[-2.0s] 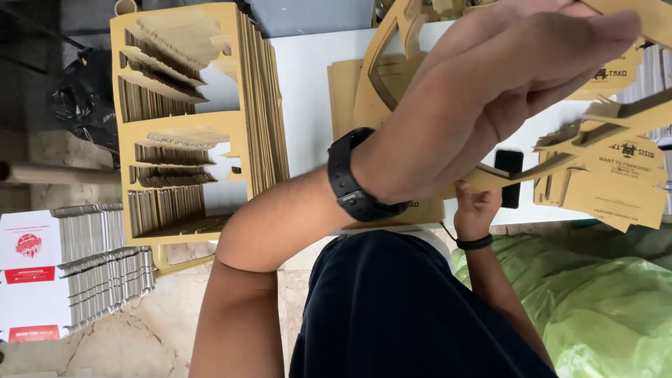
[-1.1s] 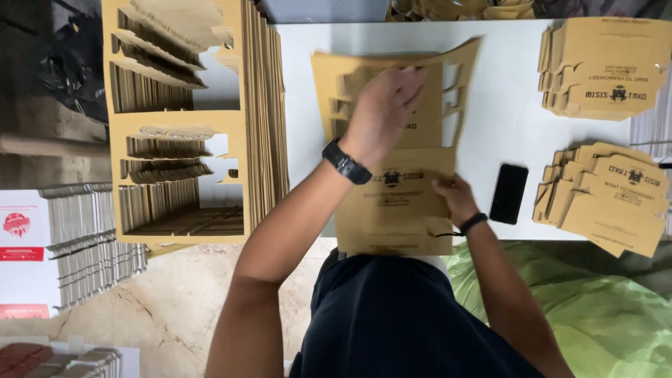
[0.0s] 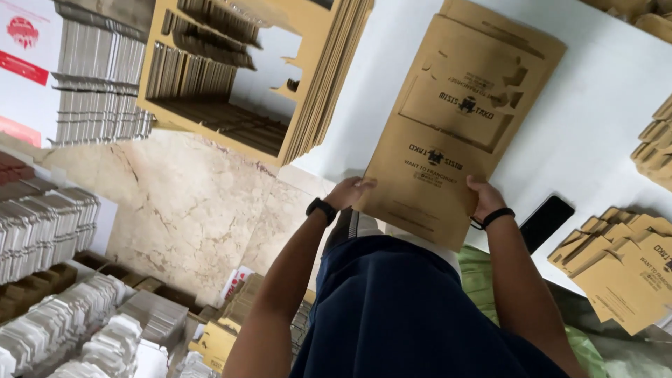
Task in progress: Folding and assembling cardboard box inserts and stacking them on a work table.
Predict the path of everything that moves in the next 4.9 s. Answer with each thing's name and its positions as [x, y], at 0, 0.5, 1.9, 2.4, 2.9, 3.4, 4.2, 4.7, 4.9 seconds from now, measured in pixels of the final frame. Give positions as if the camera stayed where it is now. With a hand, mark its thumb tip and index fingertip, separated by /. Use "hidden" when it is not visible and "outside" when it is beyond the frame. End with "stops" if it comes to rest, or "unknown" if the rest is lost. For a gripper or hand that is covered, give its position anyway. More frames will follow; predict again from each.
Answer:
left hand: [376, 180]/[371, 181] [374, 186]/[366, 182] [361, 202]/[377, 206] [370, 208]/[385, 212] [424, 188]/[409, 164] [433, 209]/[459, 175] [399, 139]/[389, 150] [396, 143]/[381, 154] [400, 137]/[380, 147]
right hand: [451, 164]/[473, 176] [394, 196]/[396, 193] [399, 215]/[412, 227] [395, 216]/[411, 225] [453, 230]/[446, 243] [446, 230]/[436, 241] [411, 150]/[407, 176] [397, 154]/[400, 169] [394, 155]/[395, 167]

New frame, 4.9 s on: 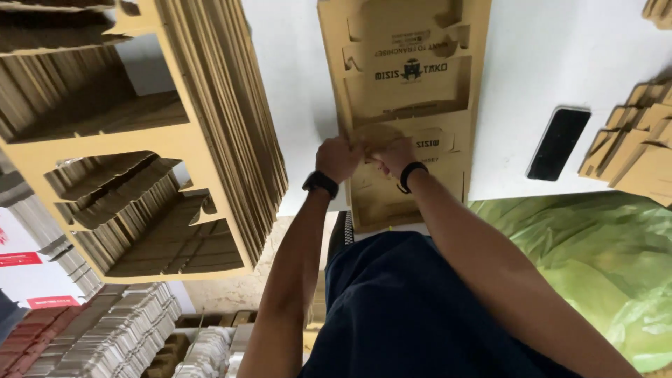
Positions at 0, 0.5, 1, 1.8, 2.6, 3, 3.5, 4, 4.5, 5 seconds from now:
left hand: [364, 141]/[351, 157] [366, 149]/[354, 158] [355, 168]/[347, 165] [359, 190]/[348, 189] [362, 177]/[366, 186] [381, 196]/[375, 193] [378, 170]/[365, 168] [375, 166]/[354, 151] [372, 183]/[354, 165] [359, 182]/[335, 170]
right hand: [370, 153]/[377, 166] [371, 152]/[379, 165] [368, 171]/[382, 186] [365, 171]/[378, 184] [360, 176]/[380, 186] [374, 174]/[382, 174] [383, 186]/[396, 199] [369, 152]/[375, 164] [372, 158]/[375, 169] [527, 154]/[569, 155]

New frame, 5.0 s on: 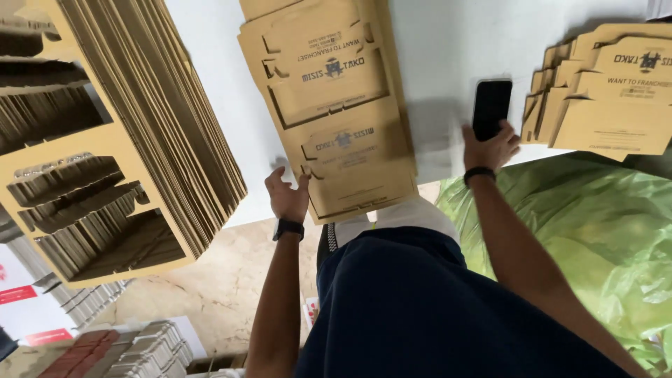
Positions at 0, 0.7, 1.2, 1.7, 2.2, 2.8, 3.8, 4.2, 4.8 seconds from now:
left hand: [305, 177]/[284, 170] [381, 129]/[329, 119] [383, 128]/[323, 121] [382, 126]/[315, 126] [379, 133]/[315, 121] [375, 136]/[316, 119] [386, 143]/[322, 120] [383, 145]/[324, 120] [355, 131]/[316, 130]
right hand: [465, 131]/[503, 124] [440, 132]/[469, 108] [377, 127]/[393, 121] [384, 127]/[390, 123] [385, 128]/[394, 131] [371, 138]/[398, 138] [398, 151]/[405, 145] [391, 162]/[403, 149] [381, 167]/[384, 169]

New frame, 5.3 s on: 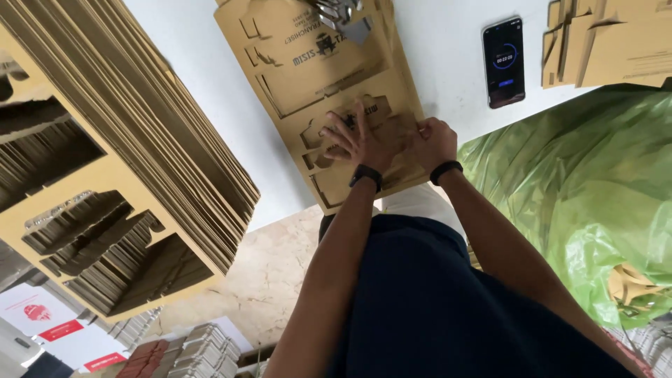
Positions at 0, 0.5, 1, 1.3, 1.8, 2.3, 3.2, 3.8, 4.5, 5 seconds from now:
left hand: [407, 143]/[355, 100] [389, 140]/[355, 95] [400, 139]/[352, 95] [406, 138]/[348, 97] [393, 149]/[350, 97] [382, 116]/[328, 106] [379, 128]/[326, 107] [378, 122]/[323, 106] [383, 122]/[327, 105] [373, 114]/[331, 101]
right hand: [408, 134]/[417, 129] [423, 160]/[431, 153] [397, 134]/[409, 135] [406, 114]/[404, 130] [406, 116]/[411, 133] [389, 110]/[403, 110] [389, 93]/[395, 107] [393, 96]/[397, 109] [396, 91]/[396, 109] [400, 94]/[416, 100]

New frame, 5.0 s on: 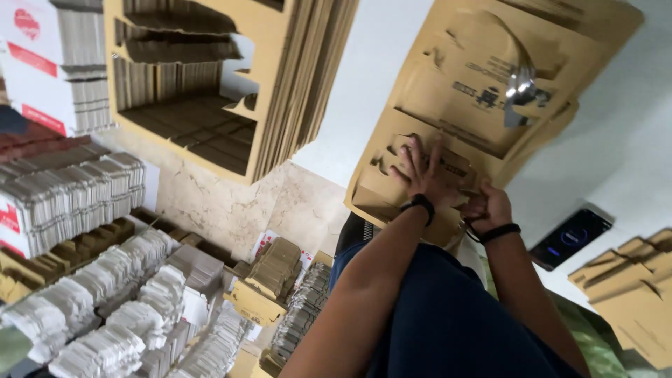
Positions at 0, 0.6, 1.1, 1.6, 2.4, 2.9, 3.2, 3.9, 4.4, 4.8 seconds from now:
die-cut brown cardboard sheet frame: [446, 136] [437, 120] [447, 127] [456, 134] [448, 135] [449, 134] [455, 131] [449, 136] [450, 143] [459, 142]
left hand: [452, 176]/[440, 138] [459, 181]/[431, 140] [462, 179]/[434, 139] [454, 167]/[438, 136] [405, 127]/[411, 100] [394, 140]/[402, 102] [399, 122]/[409, 82] [379, 147]/[388, 101] [388, 157]/[390, 89] [404, 173]/[403, 88]
right hand: [481, 181]/[488, 198] [465, 183]/[479, 189] [473, 173]/[467, 167] [484, 171]/[477, 180] [486, 185]/[474, 195] [498, 186]/[489, 184] [497, 186]/[488, 181] [500, 187]/[489, 180] [497, 191]/[488, 196] [499, 192]/[490, 209]

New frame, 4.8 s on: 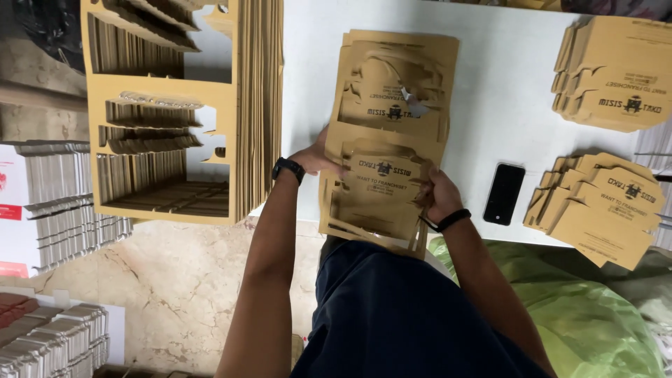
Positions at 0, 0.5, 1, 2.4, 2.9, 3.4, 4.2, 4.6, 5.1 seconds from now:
die-cut brown cardboard sheet frame: [386, 140] [389, 144] [393, 126] [276, 317] [131, 320] [86, 163] [97, 56] [199, 94] [190, 88]
printed brown cardboard insert cutouts: hidden hidden [387, 175] [372, 174] [372, 174] [372, 174] [372, 174] [372, 174] [396, 148]
left hand: [358, 175]/[334, 123] [355, 165]/[350, 133] [345, 135]/[338, 106] outside outside outside outside [146, 106]/[144, 77] [17, 116]/outside
right hand: [430, 164]/[430, 178] [430, 159]/[430, 174] [448, 151]/[447, 161] [330, 280]/[335, 254] [230, 277]/[212, 254] [240, 174]/[236, 127] [184, 96]/[188, 34] [235, 112]/[249, 83] [370, 152]/[391, 147]

